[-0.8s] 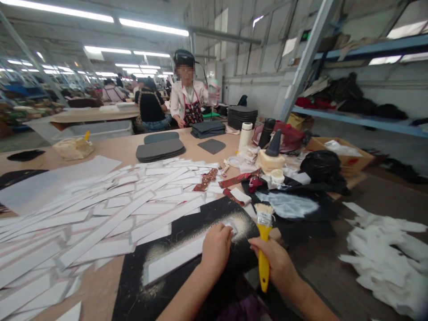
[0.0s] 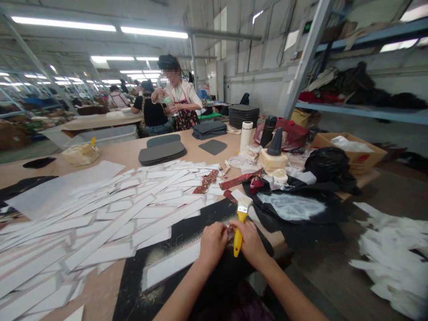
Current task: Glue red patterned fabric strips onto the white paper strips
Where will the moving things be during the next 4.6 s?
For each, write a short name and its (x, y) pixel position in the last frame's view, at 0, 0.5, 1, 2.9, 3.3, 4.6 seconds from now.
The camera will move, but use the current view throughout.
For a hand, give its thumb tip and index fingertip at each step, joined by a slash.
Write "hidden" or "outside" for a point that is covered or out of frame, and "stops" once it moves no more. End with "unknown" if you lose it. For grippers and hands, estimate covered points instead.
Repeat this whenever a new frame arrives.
yellow-handled glue brush: (240, 226) (223, 227) (223, 231) hidden hidden (229, 221)
red patterned fabric strip with white backing: (184, 258) (176, 263) (179, 244) hidden hidden hidden
left hand: (222, 231)/(224, 232) (204, 234)/(204, 224) (184, 238)/(171, 227) outside (103, 256)/(108, 253) (156, 298)/(161, 282)
right hand: (239, 231)/(231, 226) (218, 232)/(215, 227) (217, 237)/(215, 231) unknown

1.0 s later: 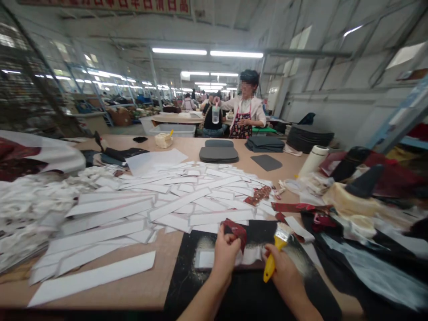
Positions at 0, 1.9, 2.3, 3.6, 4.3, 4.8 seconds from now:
yellow-handled glue brush: (275, 253) hidden hidden (286, 246) (236, 250) (209, 240)
left hand: (237, 239)/(223, 223) (129, 183)/(130, 166) (179, 221)/(180, 221) (209, 280)/(213, 268) (212, 283)/(213, 270) (212, 282)/(212, 269)

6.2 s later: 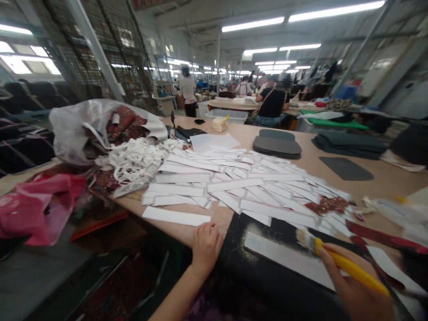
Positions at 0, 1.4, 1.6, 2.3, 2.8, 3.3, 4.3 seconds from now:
yellow-handled glue brush: (338, 260) (237, 223) (239, 225) (339, 240) outside (375, 312) (379, 289)
white paper strip: (177, 217) (188, 236) (187, 257) (277, 236) (332, 270) (319, 287) (305, 261)
white paper strip: hidden hidden hidden (189, 200) (171, 196) (192, 203) (192, 203)
left hand: (219, 233)/(220, 225) (221, 227)/(220, 229) (223, 230)/(220, 230) (152, 183)/(148, 184) (202, 203)/(207, 199) (309, 314)/(311, 267) (260, 236)/(254, 236)
right hand: (328, 260)/(329, 251) (227, 227)/(226, 219) (228, 229)/(228, 220) (319, 227)/(330, 223) (399, 273)/(425, 270) (341, 298)/(354, 290) (359, 284)/(355, 272)

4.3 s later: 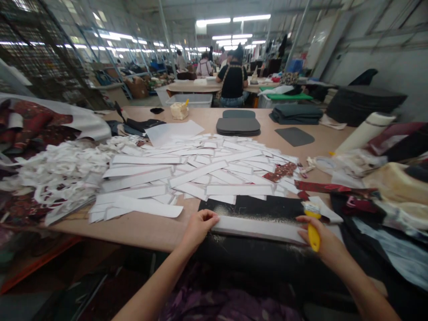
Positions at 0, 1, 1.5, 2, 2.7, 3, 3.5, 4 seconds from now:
yellow-handled glue brush: (313, 228) (307, 226) (305, 225) (303, 221) (324, 246) (298, 220) (216, 211) (237, 209)
left hand: (220, 218)/(217, 219) (217, 221)/(216, 211) (217, 219)/(216, 211) (216, 219)/(217, 208) (229, 238)/(232, 229) (238, 243)/(240, 232) (250, 252)/(246, 237) (248, 249)/(246, 238)
right hand: (300, 230)/(298, 221) (303, 230)/(296, 220) (312, 238)/(294, 219) (309, 231)/(295, 217) (325, 240)/(318, 239) (293, 218)/(289, 218) (213, 208)/(215, 210) (235, 206)/(237, 208)

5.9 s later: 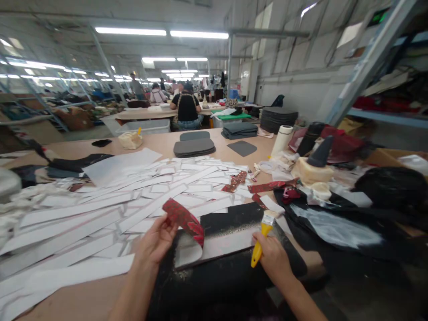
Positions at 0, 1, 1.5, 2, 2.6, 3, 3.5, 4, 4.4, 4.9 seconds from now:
yellow-handled glue brush: (261, 239) (253, 238) (248, 238) (182, 241) (228, 219) (228, 233) (228, 234) (228, 235) (163, 257) (184, 230)
white paper strip: (77, 272) (77, 272) (77, 272) (77, 272) (77, 272) (77, 272) (77, 272) (72, 280) (96, 287) (107, 269)
left hand: (169, 217)/(167, 215) (130, 158)/(133, 159) (160, 186)/(158, 179) (186, 278)/(188, 273) (185, 275)/(188, 268) (186, 277)/(189, 268) (179, 275)/(183, 269) (124, 271)/(131, 269) (137, 271)/(146, 268) (87, 276)/(89, 277)

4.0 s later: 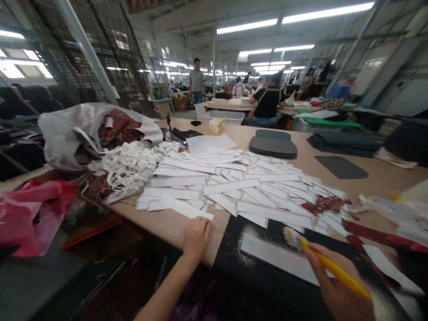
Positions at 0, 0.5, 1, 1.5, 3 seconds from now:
yellow-handled glue brush: (324, 261) (248, 235) (268, 223) (296, 208) (366, 283)
white paper strip: (184, 208) (207, 224) (206, 215) (147, 184) (295, 261)
white paper strip: hidden hidden (239, 222) (246, 206) (255, 208)
left hand: (208, 223)/(210, 224) (230, 232)/(230, 232) (198, 212)/(195, 213) (137, 179)/(131, 171) (244, 241)/(243, 245)
right hand: (307, 257)/(306, 245) (234, 234)/(236, 224) (254, 220)/(256, 213) (280, 207)/(286, 201) (353, 286)/(347, 272)

